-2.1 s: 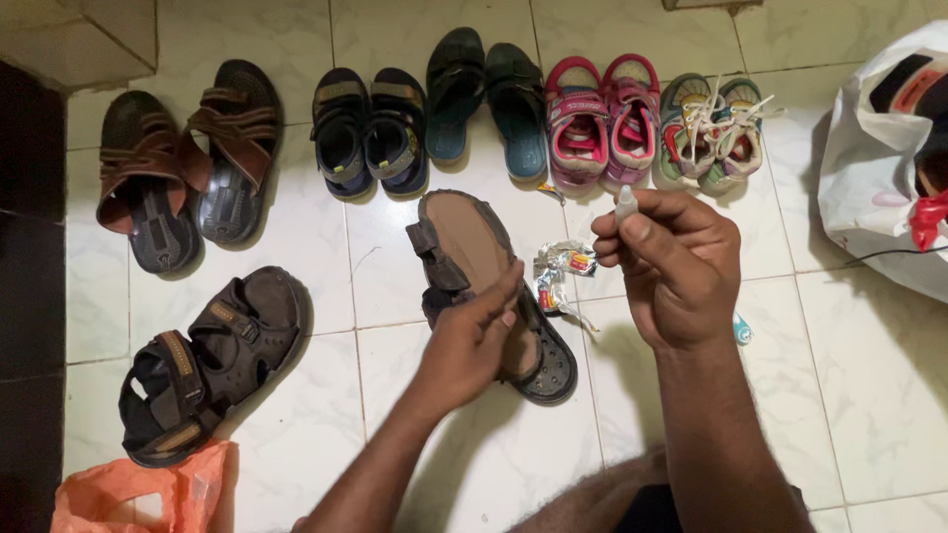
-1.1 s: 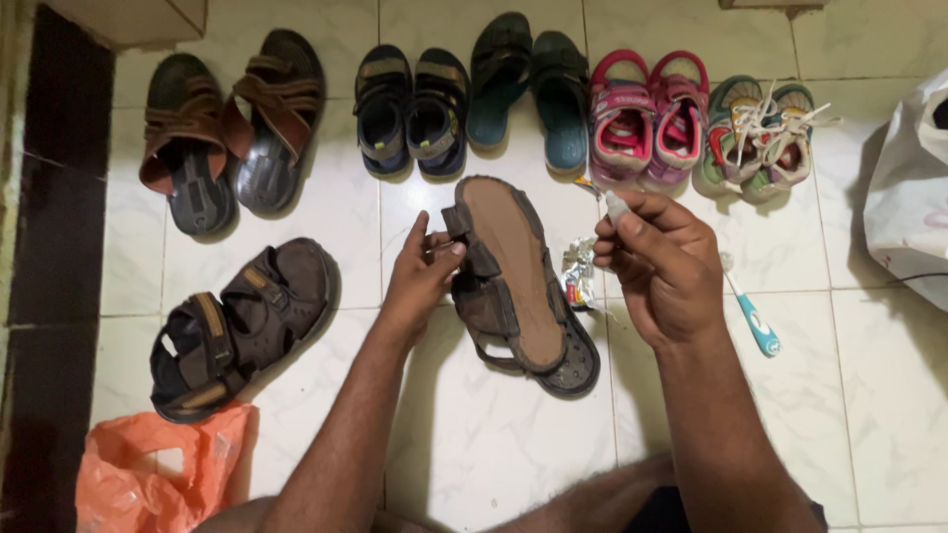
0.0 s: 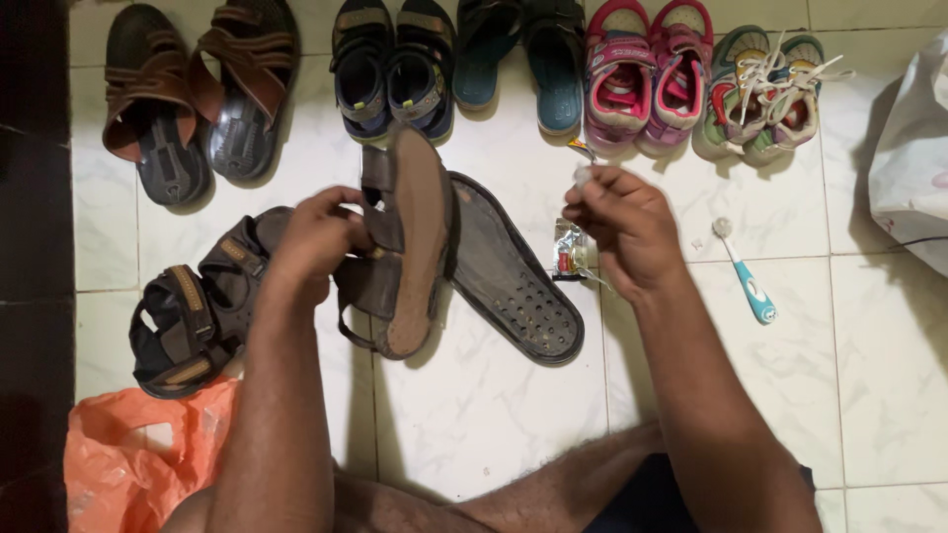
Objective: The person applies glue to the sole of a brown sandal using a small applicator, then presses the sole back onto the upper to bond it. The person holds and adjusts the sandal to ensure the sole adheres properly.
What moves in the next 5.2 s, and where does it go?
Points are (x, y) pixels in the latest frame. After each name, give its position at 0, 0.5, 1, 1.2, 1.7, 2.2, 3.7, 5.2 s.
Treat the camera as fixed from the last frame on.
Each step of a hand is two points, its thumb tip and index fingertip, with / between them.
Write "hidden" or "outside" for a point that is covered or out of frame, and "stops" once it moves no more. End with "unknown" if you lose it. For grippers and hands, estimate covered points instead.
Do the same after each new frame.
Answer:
brown sandal upper with tan underside: (403, 241) (349, 197) (374, 281) (344, 291) (344, 291) (344, 291) (366, 278) (364, 293)
small glue tube with white nozzle: (582, 178) (565, 218) (688, 246) (720, 277) (716, 323) (629, 304) (575, 190) (540, 269)
left hand: (366, 236)/(375, 205) (320, 223)/(304, 161) (332, 236)/(296, 179) (494, 293)/(492, 278) (582, 334)/(548, 318) (581, 317)/(551, 308) (325, 201)/(319, 188) (529, 274)/(532, 275)
right hand: (594, 184)/(588, 177) (571, 222)/(565, 222) (686, 252)/(683, 243) (717, 286)/(710, 272) (712, 342)/(711, 319) (635, 317)/(611, 302) (586, 199)/(563, 189) (749, 205)/(569, 121)

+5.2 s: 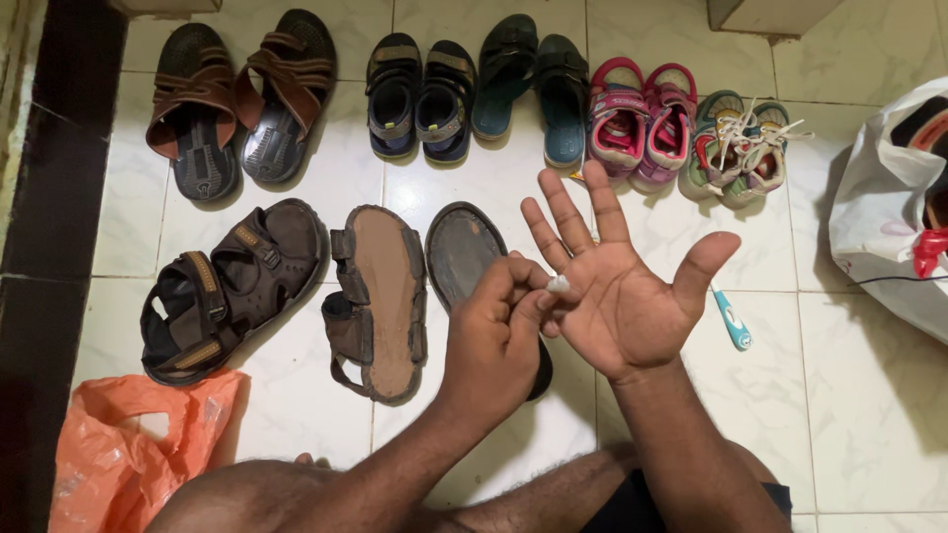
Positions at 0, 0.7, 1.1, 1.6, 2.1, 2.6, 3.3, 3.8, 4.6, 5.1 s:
brown sandal upper with tan underside: (379, 302) (379, 302) (379, 302) (379, 302) (379, 302) (379, 302) (379, 302) (391, 313) (433, 334) (457, 278)
small glue tube with white nozzle: (557, 286) (567, 297) (553, 295) (590, 349) (593, 350) (533, 281) (578, 229) (582, 221) (573, 211) (575, 220)
left hand: (547, 290)/(549, 290) (553, 299)/(554, 300) (541, 298)/(552, 294) (576, 347)/(585, 326) (583, 350)/(591, 310) (521, 286)/(516, 239) (326, 211)/(322, 194) (341, 259)/(336, 243) (417, 342)/(391, 283) (422, 296)/(416, 238)
right hand: (737, 243)/(588, 162) (727, 264)/(593, 173) (730, 268)/(599, 171) (749, 268)/(633, 162) (746, 278)/(640, 169) (644, 285)/(552, 213) (583, 241)/(579, 227) (593, 229)/(583, 218) (581, 221)/(572, 213) (582, 228)/(574, 216)

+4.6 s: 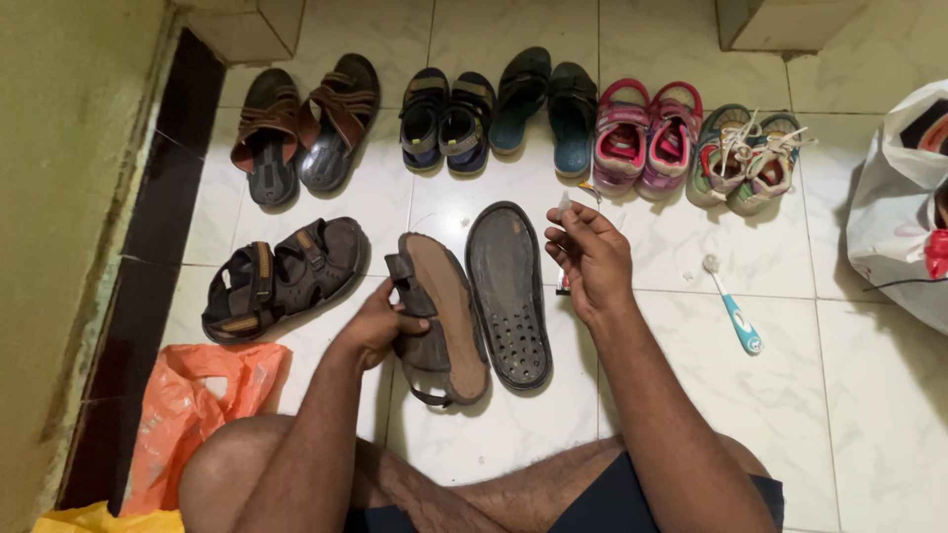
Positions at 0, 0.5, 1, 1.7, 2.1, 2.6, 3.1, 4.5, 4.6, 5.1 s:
brown sandal upper with tan underside: (438, 318) (452, 258) (491, 285) (496, 297) (497, 301) (498, 303) (496, 307) (494, 324) (494, 324) (495, 314)
small glue tube with white nozzle: (564, 207) (562, 212) (530, 222) (509, 236) (507, 243) (509, 250) (510, 251) (510, 246) (506, 251) (550, 220)
left hand: (425, 326)/(408, 275) (422, 274)/(424, 228) (466, 280)/(484, 232) (473, 281)/(495, 255) (476, 283)/(496, 262) (476, 287)/(498, 263) (478, 290)/(500, 269) (477, 292)/(504, 279) (476, 292)/(504, 279) (473, 282)/(502, 268)
right hand: (570, 215)/(565, 209) (567, 219)/(562, 210) (541, 228)/(536, 217) (518, 239)/(518, 229) (519, 246)/(517, 234) (525, 251)/(521, 240) (529, 250)/(523, 238) (520, 250)/(518, 238) (518, 252)/(515, 239) (565, 220)/(555, 206)

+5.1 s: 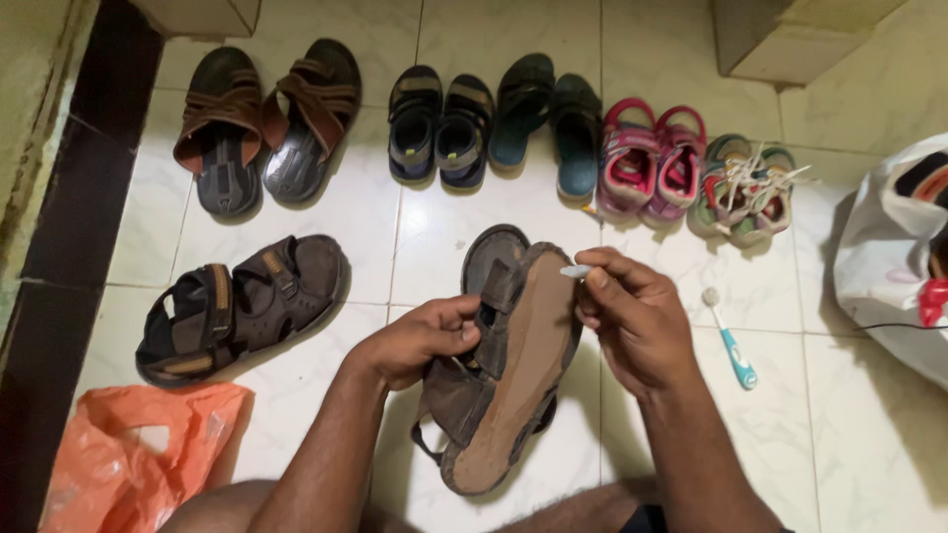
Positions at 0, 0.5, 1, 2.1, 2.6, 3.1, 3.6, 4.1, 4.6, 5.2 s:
brown sandal upper with tan underside: (504, 367) (504, 365) (498, 371) (502, 374) (502, 377) (499, 380) (501, 378) (499, 373) (484, 373) (484, 375)
small glue tube with white nozzle: (576, 272) (592, 261) (538, 293) (521, 305) (535, 289) (520, 306) (534, 297) (545, 306) (494, 355) (497, 347)
right hand: (595, 274)/(582, 257) (609, 275)/(595, 253) (556, 295)/(549, 281) (536, 305)/(534, 289) (542, 296)/(542, 282) (539, 305)/(537, 290) (544, 298)/(544, 286) (553, 303)/(550, 293) (509, 355)/(502, 344) (513, 351)/(506, 338)

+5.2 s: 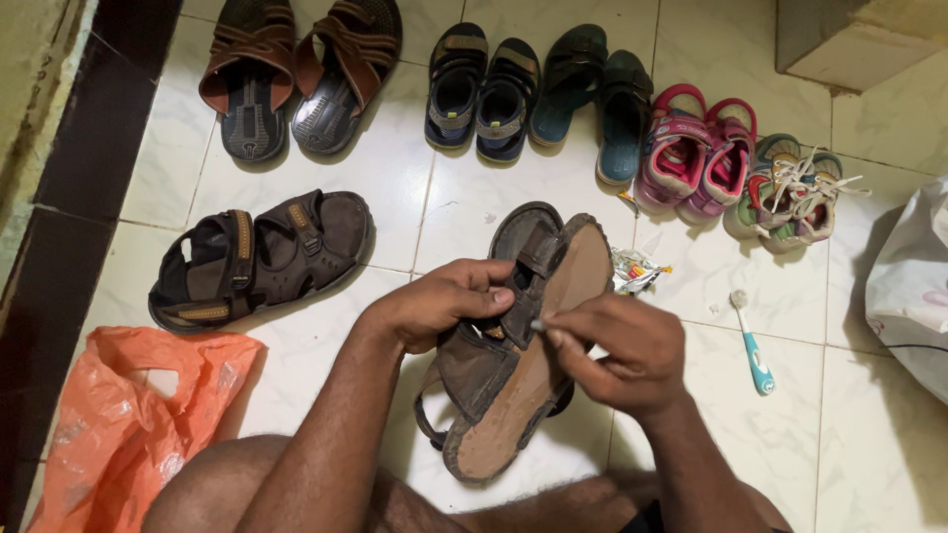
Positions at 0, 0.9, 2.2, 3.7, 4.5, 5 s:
brown sandal upper with tan underside: (514, 352) (522, 341) (512, 336) (522, 331) (523, 339) (523, 342)
small glue tube with white nozzle: (539, 326) (542, 332) (504, 373) (564, 410) (579, 398) (581, 396)
left hand: (515, 298)/(540, 287) (515, 288)/(536, 278) (510, 286)/(534, 278) (493, 275)/(526, 264) (491, 281)/(523, 274) (491, 284)/(525, 276)
right hand: (555, 332)/(551, 317) (557, 332)/(557, 316) (520, 373)/(515, 367) (584, 408)/(586, 397) (598, 398)/(600, 386) (602, 398)/(603, 389)

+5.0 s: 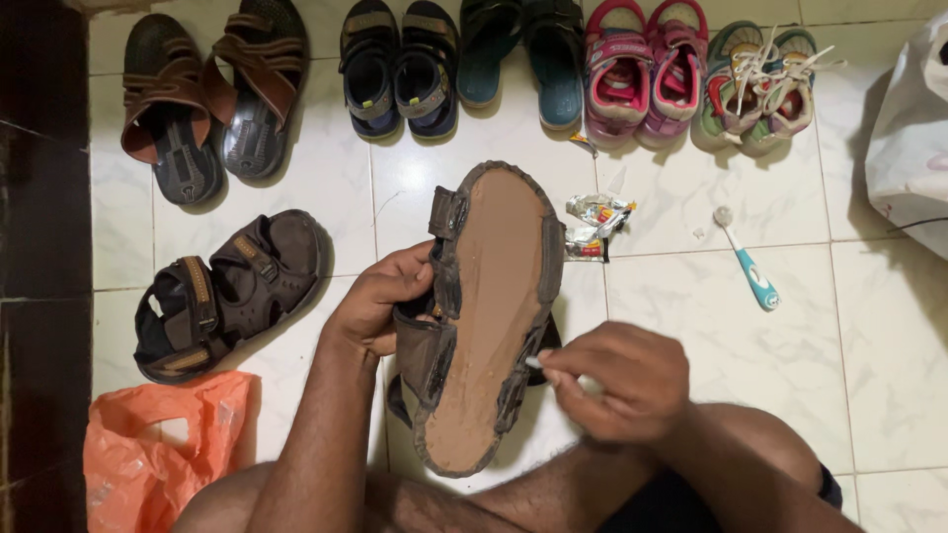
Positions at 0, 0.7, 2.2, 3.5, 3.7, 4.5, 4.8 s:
brown sandal upper with tan underside: (480, 317) (489, 327) (506, 340) (519, 344) (517, 348) (514, 356) (517, 327)
small glue tube with white nozzle: (536, 363) (588, 260) (614, 218) (613, 220) (609, 222) (564, 251) (696, 195)
left hand: (428, 269)/(469, 248) (442, 275)/(482, 263) (460, 300)/(494, 285) (476, 305)/(508, 297) (483, 309)/(512, 303) (490, 306)/(517, 296) (485, 282)/(513, 264)
right hand: (558, 359)/(556, 350) (606, 260)/(600, 250) (622, 215)/(620, 209) (627, 218)/(622, 209) (619, 217)/(616, 210) (589, 249)/(577, 239) (698, 204)/(688, 183)

